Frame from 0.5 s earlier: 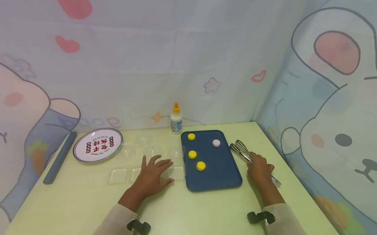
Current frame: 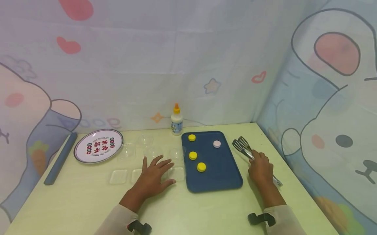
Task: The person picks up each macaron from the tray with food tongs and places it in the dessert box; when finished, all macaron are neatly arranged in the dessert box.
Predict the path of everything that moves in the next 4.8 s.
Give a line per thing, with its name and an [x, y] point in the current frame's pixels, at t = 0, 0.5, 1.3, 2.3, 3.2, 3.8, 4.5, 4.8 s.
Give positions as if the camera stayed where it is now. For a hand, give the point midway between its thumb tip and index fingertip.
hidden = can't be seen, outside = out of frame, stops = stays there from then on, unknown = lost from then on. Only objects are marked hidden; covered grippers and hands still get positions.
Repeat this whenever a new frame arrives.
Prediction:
metal food tongs: [255, 161] [249, 159] [232, 167] [229, 170] [225, 168] [213, 172] [206, 171] [205, 171]
yellow macaron: [201, 167] [201, 167] [201, 167] [201, 167] [197, 164] [186, 167] [179, 168] [178, 170]
right hand: [247, 153] [238, 151] [223, 160] [220, 165] [216, 163] [205, 167] [197, 167] [196, 168]

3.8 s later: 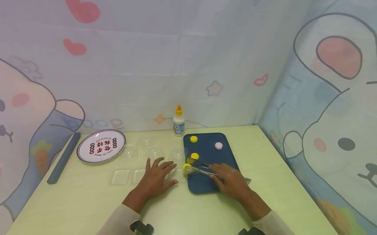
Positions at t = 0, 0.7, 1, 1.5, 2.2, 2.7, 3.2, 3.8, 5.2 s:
metal food tongs: [214, 173] [207, 172] [207, 173] [206, 174] [213, 167] [217, 166] [216, 167] [217, 167] [209, 168]
yellow macaron: [187, 168] [180, 169] [180, 171] stops
yellow macaron: [195, 157] [195, 157] [195, 157] [195, 157] [195, 157] [195, 157] [195, 157] [195, 157] [184, 158]
right hand: [207, 168] [199, 168] [198, 169] [197, 169] [206, 161] [210, 159] [210, 160] [209, 161] [202, 163]

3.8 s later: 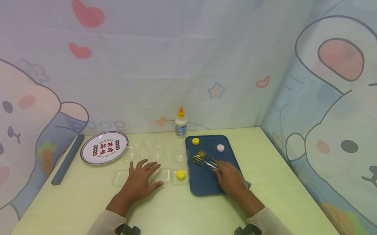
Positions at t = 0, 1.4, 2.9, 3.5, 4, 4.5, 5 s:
metal food tongs: [219, 169] [211, 170] [189, 177] [189, 177] [190, 176] [202, 168] [210, 165]
yellow macaron: [197, 159] [186, 159] [163, 172] [163, 176] stops
left hand: [162, 170] [162, 170] [162, 169] [162, 169] [160, 169] [153, 169] [149, 169]
right hand: [211, 163] [204, 165] [182, 173] [182, 172] [183, 171] [194, 162] [202, 157]

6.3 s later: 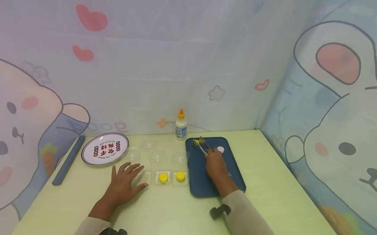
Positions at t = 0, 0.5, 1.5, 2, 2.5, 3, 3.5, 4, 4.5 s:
metal food tongs: [210, 157] [210, 156] [208, 161] [194, 168] [182, 172] [174, 175] [169, 177] stops
yellow macaron: [197, 143] [197, 143] [191, 144] [172, 151] [159, 159] [149, 167] [144, 170] [143, 173] [143, 178]
right hand: [205, 151] [205, 152] [202, 154] [188, 160] [177, 166] [168, 170] [165, 172] stops

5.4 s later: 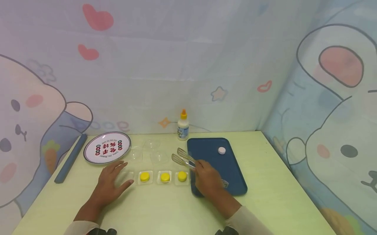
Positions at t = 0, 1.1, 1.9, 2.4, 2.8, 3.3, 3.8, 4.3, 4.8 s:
metal food tongs: [199, 169] [236, 165] [238, 166] [238, 166] [236, 164] [227, 163] [209, 166] [189, 170] [173, 173]
pink macaron: [221, 150] [221, 150] [223, 151] [223, 150] [221, 147] [210, 147] [189, 151] [167, 158] [150, 163]
right hand: [193, 163] [227, 156] [231, 159] [230, 158] [228, 156] [220, 157] [202, 160] [185, 165] [169, 168]

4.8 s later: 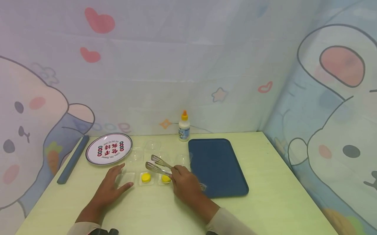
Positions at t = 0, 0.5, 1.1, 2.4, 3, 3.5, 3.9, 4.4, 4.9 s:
metal food tongs: [174, 174] [162, 176] [151, 177] [163, 175] [187, 171] [205, 169] [219, 168] [240, 169] [255, 169]
pink macaron: [151, 164] [137, 168] [126, 173] [128, 177] stops
right hand: [170, 169] [158, 171] [149, 174] [160, 170] [182, 166] [198, 163] [212, 161] [232, 161] [247, 161]

